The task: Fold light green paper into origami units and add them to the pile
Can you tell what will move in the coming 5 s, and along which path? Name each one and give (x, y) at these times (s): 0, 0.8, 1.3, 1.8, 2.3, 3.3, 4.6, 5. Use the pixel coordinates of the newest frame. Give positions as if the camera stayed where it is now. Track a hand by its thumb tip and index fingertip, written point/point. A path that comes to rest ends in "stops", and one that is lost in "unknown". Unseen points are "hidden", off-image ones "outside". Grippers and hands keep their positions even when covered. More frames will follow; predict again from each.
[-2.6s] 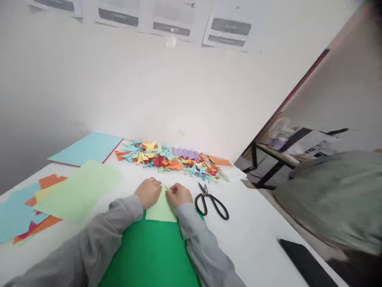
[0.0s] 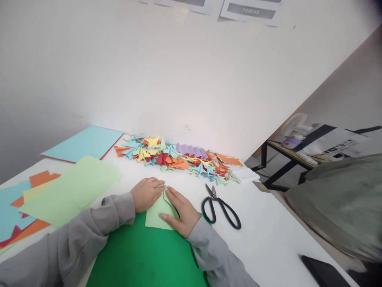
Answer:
left hand: (161, 194)/(168, 188) (161, 194)/(167, 189) (161, 194)/(167, 188) (161, 194)/(167, 187) (161, 194)/(165, 184) (162, 194)/(168, 186) (164, 207)/(168, 186) (164, 205)/(169, 186)

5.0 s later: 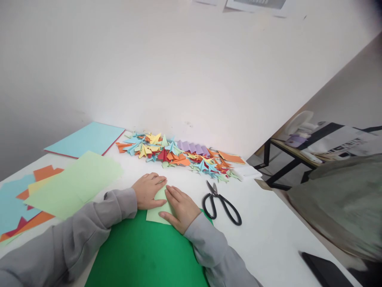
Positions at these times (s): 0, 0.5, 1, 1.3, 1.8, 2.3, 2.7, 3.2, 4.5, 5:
left hand: (165, 201)/(170, 182) (165, 194)/(169, 183) (165, 195)/(166, 179) (166, 195)/(169, 184) (167, 195)/(169, 183) (166, 194)/(169, 184) (164, 188)/(166, 185) (163, 188)/(165, 185) (170, 191)/(166, 182) (167, 186)/(167, 176)
right hand: (161, 215)/(165, 192) (161, 212)/(165, 192) (160, 213)/(164, 191) (160, 213)/(164, 192) (158, 222)/(165, 194) (161, 242)/(168, 209) (167, 234)/(172, 214) (160, 194)/(166, 186) (166, 219)/(173, 205) (173, 203)/(176, 210)

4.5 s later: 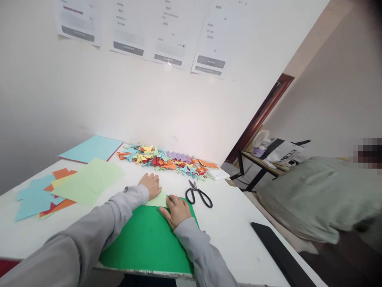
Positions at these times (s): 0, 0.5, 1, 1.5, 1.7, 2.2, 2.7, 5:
light green paper being folded: (159, 199) (160, 200) (158, 200) (158, 198) (159, 192) (163, 187) (165, 185) (166, 183)
left hand: (163, 188)/(160, 182) (161, 184)/(160, 177) (159, 186)/(160, 184) (156, 183)/(155, 182) (155, 183)/(153, 181) (156, 191)/(159, 187) (159, 189)/(158, 190) (158, 205)/(164, 194)
right hand: (160, 207)/(165, 199) (165, 194)/(168, 202) (159, 186)/(160, 185) (162, 192)/(165, 190) (162, 191)/(163, 186) (159, 194)/(158, 190) (162, 191)/(159, 191) unknown

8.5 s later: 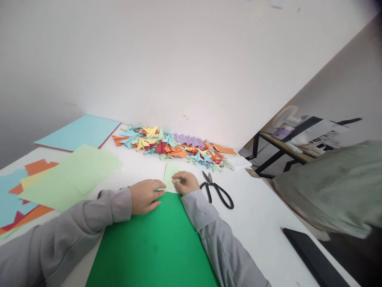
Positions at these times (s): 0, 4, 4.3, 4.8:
left hand: (159, 203)/(166, 195) (159, 194)/(168, 195) (164, 193)/(171, 191) (166, 198)/(170, 190)

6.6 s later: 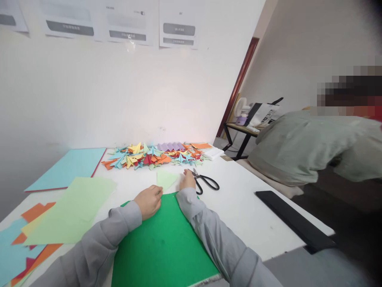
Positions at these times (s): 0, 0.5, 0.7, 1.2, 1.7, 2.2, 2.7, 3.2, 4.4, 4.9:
light green paper being folded: (167, 181) (166, 180) (166, 180) (167, 180) (167, 180) (167, 181) (167, 180) (166, 180) (164, 214) (163, 217)
left hand: (160, 199)/(165, 194) (161, 198)/(165, 194) (162, 198)/(166, 192) (162, 198)/(166, 192) (164, 201)/(167, 191) (166, 202)/(166, 196) (159, 203)/(163, 197) (160, 194)/(159, 186) (162, 187)/(159, 180) (159, 183)/(162, 184)
right hand: (186, 180)/(184, 169) (165, 190)/(169, 186) (170, 184)/(174, 182) (172, 191)/(165, 189) (168, 194)/(163, 191) (167, 191)/(165, 193) (171, 189)/(166, 191) (171, 192)/(164, 189) (157, 200)/(158, 203) (157, 200)/(159, 205)

